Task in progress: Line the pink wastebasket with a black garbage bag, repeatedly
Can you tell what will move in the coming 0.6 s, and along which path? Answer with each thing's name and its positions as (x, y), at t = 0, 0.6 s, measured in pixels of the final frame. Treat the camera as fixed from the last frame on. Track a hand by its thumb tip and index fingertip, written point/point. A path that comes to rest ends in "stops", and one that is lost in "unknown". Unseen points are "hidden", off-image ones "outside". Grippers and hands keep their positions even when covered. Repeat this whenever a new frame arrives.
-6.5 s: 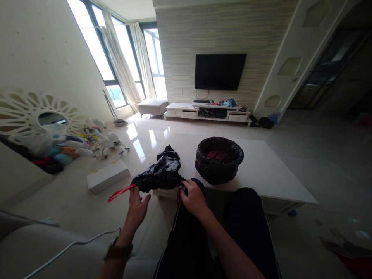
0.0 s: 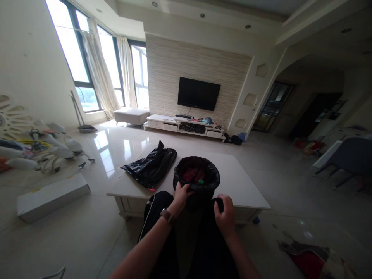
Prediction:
pink wastebasket with black liner: (196, 181) (201, 172)
left hand: (191, 184)/(187, 180) (148, 183)/(148, 182)
right hand: (216, 202)/(215, 197) (211, 218)/(207, 217)

